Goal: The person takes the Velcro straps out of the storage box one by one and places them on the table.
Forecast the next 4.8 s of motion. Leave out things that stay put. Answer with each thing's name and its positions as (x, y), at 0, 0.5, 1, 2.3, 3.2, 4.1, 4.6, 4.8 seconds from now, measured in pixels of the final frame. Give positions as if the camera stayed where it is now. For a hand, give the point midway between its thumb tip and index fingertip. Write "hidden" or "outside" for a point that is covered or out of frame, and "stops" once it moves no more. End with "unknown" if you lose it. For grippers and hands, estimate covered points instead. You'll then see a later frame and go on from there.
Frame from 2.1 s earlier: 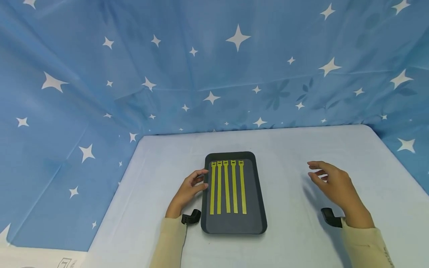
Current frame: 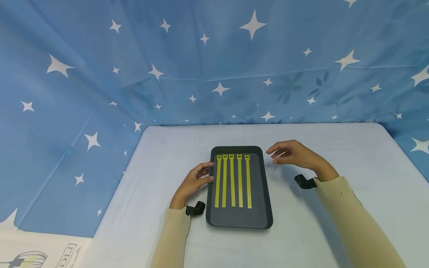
yellow Velcro strap: (218, 181) (218, 181) (218, 181) (218, 181) (218, 181) (216, 183) (212, 160) (213, 155)
right hand: (274, 158) (263, 155) (252, 155) (226, 161) (220, 169) (220, 169) (221, 161) (222, 157)

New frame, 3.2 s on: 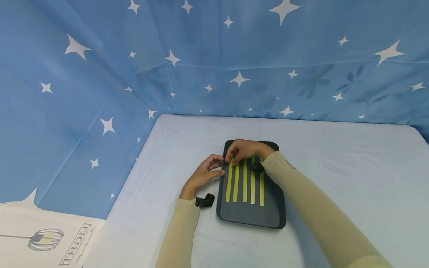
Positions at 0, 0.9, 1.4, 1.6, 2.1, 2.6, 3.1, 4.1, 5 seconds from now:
yellow Velcro strap: (229, 177) (228, 177) (226, 154) (228, 149) (239, 139) (261, 140) (284, 142) (311, 166) (314, 183)
right hand: (233, 163) (233, 163) (235, 155) (236, 151) (246, 147) (260, 142) (279, 142) (300, 161) (298, 179)

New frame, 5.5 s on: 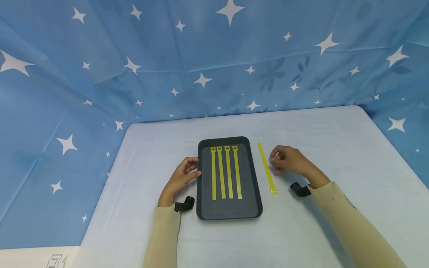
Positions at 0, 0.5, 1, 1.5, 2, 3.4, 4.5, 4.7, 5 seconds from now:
yellow Velcro strap: (214, 173) (214, 173) (214, 173) (214, 173) (214, 173) (214, 173) (214, 173) (211, 175) (205, 163)
right hand: (274, 162) (269, 155) (261, 148) (252, 145) (243, 145) (218, 158) (214, 165) (214, 165) (212, 156)

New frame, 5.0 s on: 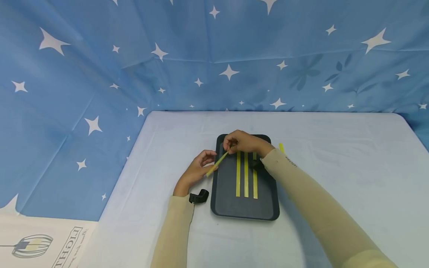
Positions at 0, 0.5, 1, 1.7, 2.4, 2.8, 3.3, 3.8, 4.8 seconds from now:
yellow Velcro strap: (223, 158) (228, 131) (243, 137) (274, 143) (296, 153) (301, 160) (302, 167) (302, 170) (304, 171)
right hand: (230, 152) (234, 141) (247, 138) (277, 141) (299, 151) (305, 157) (305, 164) (305, 167) (309, 156)

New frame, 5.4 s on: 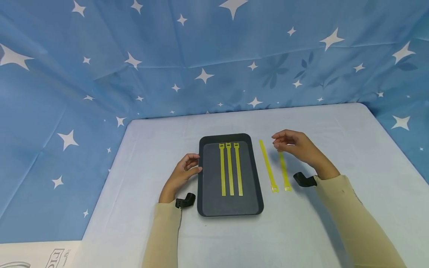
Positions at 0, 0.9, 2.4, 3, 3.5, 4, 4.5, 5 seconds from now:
right hand: (277, 142) (262, 141) (237, 148) (229, 153) (227, 159) (225, 161) stops

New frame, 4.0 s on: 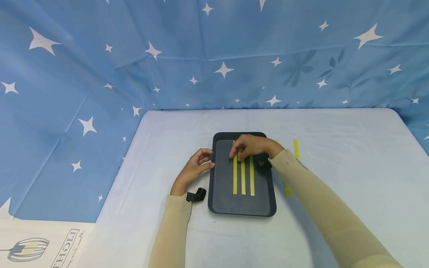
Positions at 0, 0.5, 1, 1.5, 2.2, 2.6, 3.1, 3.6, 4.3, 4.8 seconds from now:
yellow Velcro strap: (235, 168) (235, 168) (234, 168) (230, 156) (230, 137) (240, 136) (252, 133) (267, 136) (288, 140) (299, 142)
right hand: (238, 159) (237, 159) (238, 160) (235, 151) (237, 142) (244, 138) (256, 135) (271, 136) (292, 139) (303, 143)

